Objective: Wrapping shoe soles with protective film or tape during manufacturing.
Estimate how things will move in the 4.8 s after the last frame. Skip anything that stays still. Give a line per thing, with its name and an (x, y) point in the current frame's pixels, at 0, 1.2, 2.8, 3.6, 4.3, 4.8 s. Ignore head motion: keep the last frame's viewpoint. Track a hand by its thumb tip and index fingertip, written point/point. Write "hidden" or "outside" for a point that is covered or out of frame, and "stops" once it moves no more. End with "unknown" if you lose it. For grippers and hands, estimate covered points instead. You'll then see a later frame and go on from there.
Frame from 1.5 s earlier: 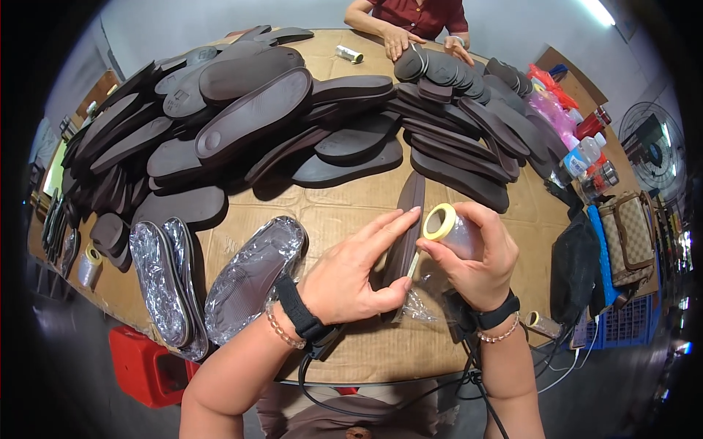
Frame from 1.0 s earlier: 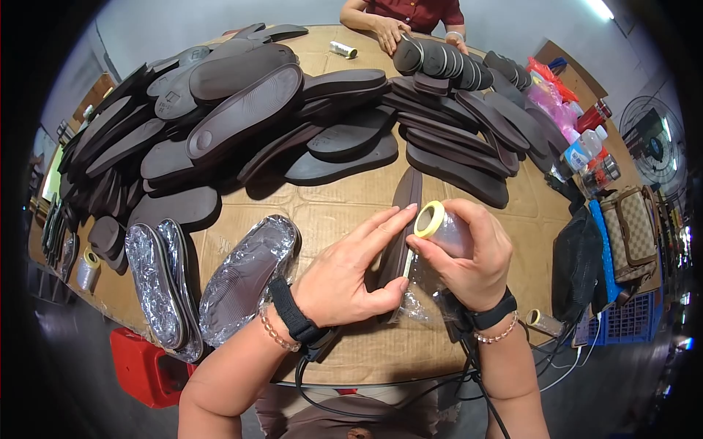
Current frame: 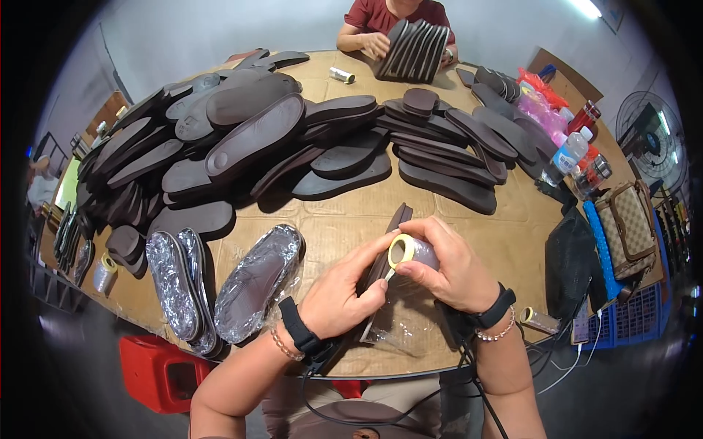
dark brown shoe sole with white edge: (379, 269) (385, 274) (386, 272) (376, 309) stops
clear film roll with yellow core: (413, 254) (426, 249) (429, 236) (411, 271) (419, 270) (417, 260)
left hand: (379, 287)/(391, 234) (387, 297)/(396, 235) (389, 274)/(396, 217) (383, 315)/(370, 239) (388, 317)/(390, 239) (386, 320)/(390, 236)
right hand: (395, 268)/(408, 235) (400, 261)/(426, 232) (405, 247)/(427, 220) (391, 288)/(391, 242) (401, 290)/(403, 257) (398, 273)/(409, 241)

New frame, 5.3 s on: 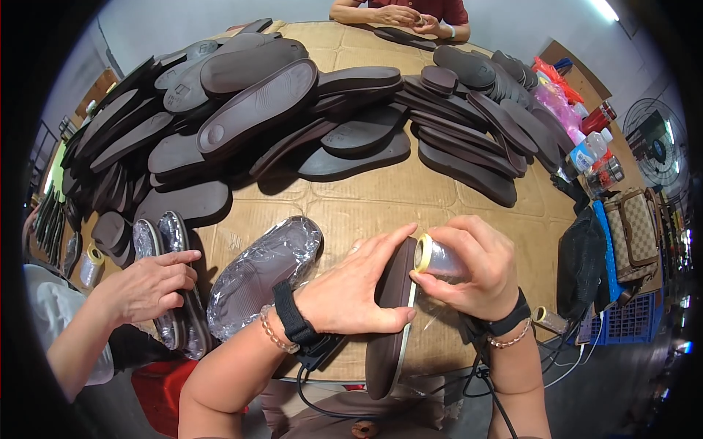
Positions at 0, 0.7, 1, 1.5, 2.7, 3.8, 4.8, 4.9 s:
dark brown shoe sole with white edge: (392, 305) (393, 314) (395, 314) (393, 312) (399, 355) (418, 391) (408, 370) (409, 370)
clear film roll with yellow core: (442, 258) (444, 268) (461, 246) (451, 243) (502, 290) (528, 374) (539, 313) (540, 313)
left hand: (405, 318)/(409, 224) (402, 297)/(410, 231) (408, 303)/(420, 225) (406, 303)/(415, 221) (423, 352)/(436, 263) (440, 401)/(475, 365) (415, 391)/(454, 319) (416, 392)/(455, 320)
right hand: (419, 270)/(435, 237) (425, 288)/(432, 241) (429, 262)/(458, 221) (423, 259)/(452, 218) (454, 314)/(498, 263) (462, 408)/(538, 322) (478, 334)/(546, 284) (477, 334)/(544, 283)

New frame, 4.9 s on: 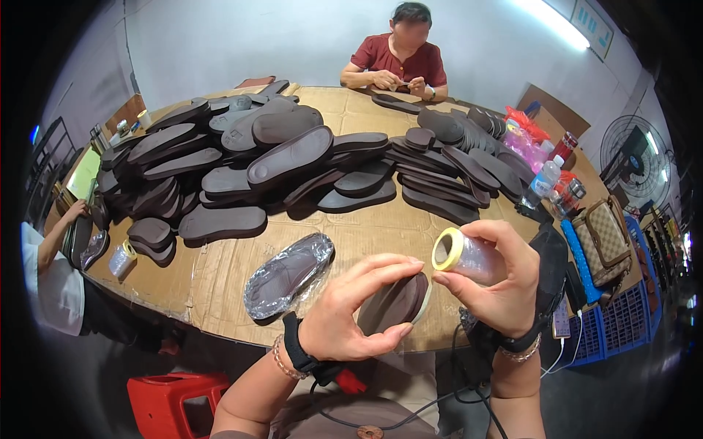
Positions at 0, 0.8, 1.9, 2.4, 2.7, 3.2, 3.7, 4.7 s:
dark brown shoe sole with white edge: (393, 305) (391, 290) (392, 301) (396, 300) (394, 299) (381, 291) stops
clear film roll with yellow core: (468, 257) (442, 269) (465, 292) (460, 281) (447, 284) (410, 310) (411, 325) (412, 312)
left hand: (400, 330)/(417, 265) (400, 315)/(412, 259) (392, 343)/(407, 278) (397, 344)/(413, 279) (394, 346)/(409, 283) (392, 339)/(387, 284) (387, 354)/(395, 300) (384, 348)/(388, 304)
right hand: (433, 277)/(463, 236) (417, 290)/(439, 242) (425, 312)/(467, 266) (425, 297)/(459, 255) (418, 301)/(447, 262) (387, 327)/(409, 287) (396, 344)/(403, 301) (390, 325)/(412, 292)

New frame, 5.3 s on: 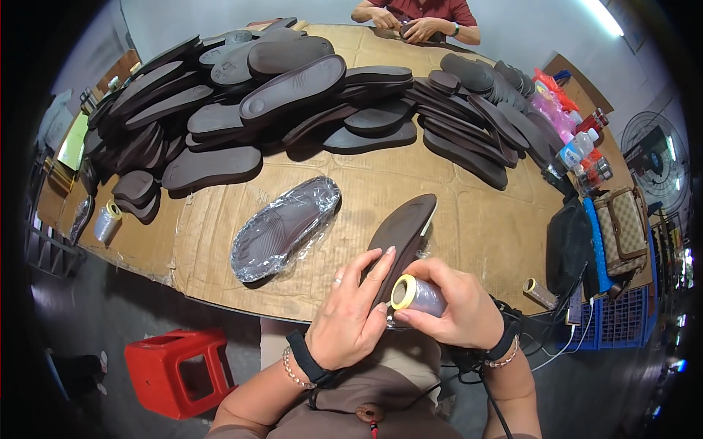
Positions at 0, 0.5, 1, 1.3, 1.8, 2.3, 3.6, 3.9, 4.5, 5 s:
dark brown shoe sole with white edge: (397, 252) (394, 246) (395, 244) (392, 245) (391, 233) (390, 230) (398, 229) stops
clear film roll with yellow core: (417, 297) (426, 269) (423, 267) (419, 260) (417, 253) (425, 231) (429, 232) (425, 234) (445, 217) (442, 217)
left hand: (381, 306)/(391, 249) (382, 306)/(385, 247) (381, 303)/(385, 245) (380, 293)/(383, 237) (377, 275)/(376, 229) (380, 278)/(378, 228) (395, 259)/(411, 175) (398, 258)/(425, 193) (397, 251)/(430, 187) (396, 248)/(427, 182)
right hand: (399, 315)/(412, 269) (400, 280)/(428, 247) (399, 279)/(425, 244) (398, 273)/(416, 236) (399, 270)/(404, 233) (402, 245)/(425, 210) (406, 244)/(428, 207) (407, 250)/(424, 209) (423, 231)/(447, 197) unknown

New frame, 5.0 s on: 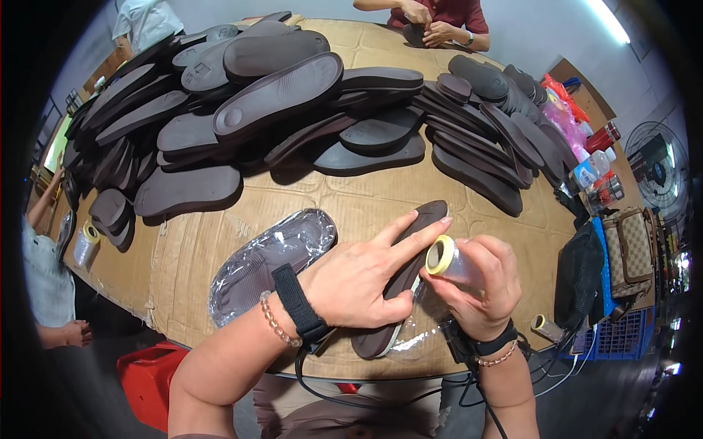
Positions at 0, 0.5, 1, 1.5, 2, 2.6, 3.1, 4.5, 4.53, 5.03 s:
dark brown shoe sole with white edge: (403, 279) (403, 281) (399, 279) (400, 279) (401, 284) (404, 284) (398, 301) (392, 310) (391, 310) (386, 314)
clear film roll with yellow core: (455, 263) (451, 262) (446, 260) (451, 271) (465, 250) (463, 248) (453, 260) (466, 256) (465, 256) (453, 260)
left hand: (399, 297)/(438, 218) (405, 292)/(436, 224) (409, 273)/(432, 224) (407, 279)/(439, 216) (411, 284)/(442, 218) (411, 282)/(440, 216) (410, 290)/(435, 229) (410, 293)/(436, 242) (410, 293)/(436, 242) (402, 297)/(432, 220)

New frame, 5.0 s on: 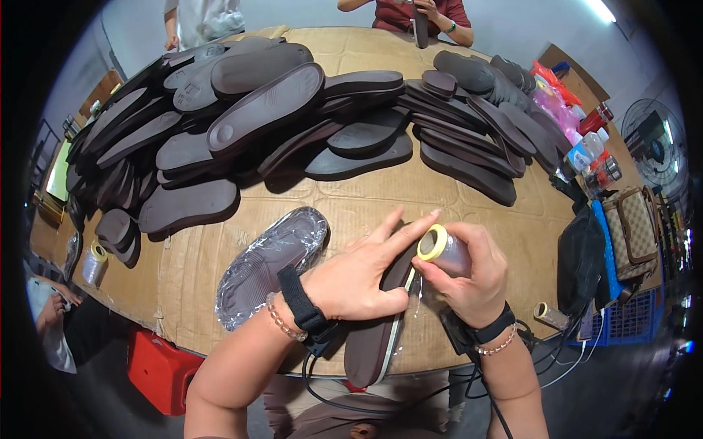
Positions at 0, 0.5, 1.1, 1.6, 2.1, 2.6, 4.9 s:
dark brown shoe sole with white edge: (383, 307) (390, 311) (387, 311) (388, 319) (402, 322) (411, 328) (384, 325)
clear film roll with yellow core: (445, 250) (442, 259) (446, 251) (439, 258) (452, 248) (543, 215) (577, 272)
left hand: (397, 290)/(422, 213) (403, 292)/(421, 235) (403, 295)/(421, 226) (411, 284)/(417, 244) (413, 281)/(422, 236) (405, 281)/(414, 237) (396, 257)/(420, 222)
right hand: (416, 261)/(448, 228) (419, 273)/(441, 232) (419, 263)/(448, 228) (413, 273)/(441, 233) (425, 256)/(454, 226) (547, 191)/(546, 200) (677, 288)/(664, 262)

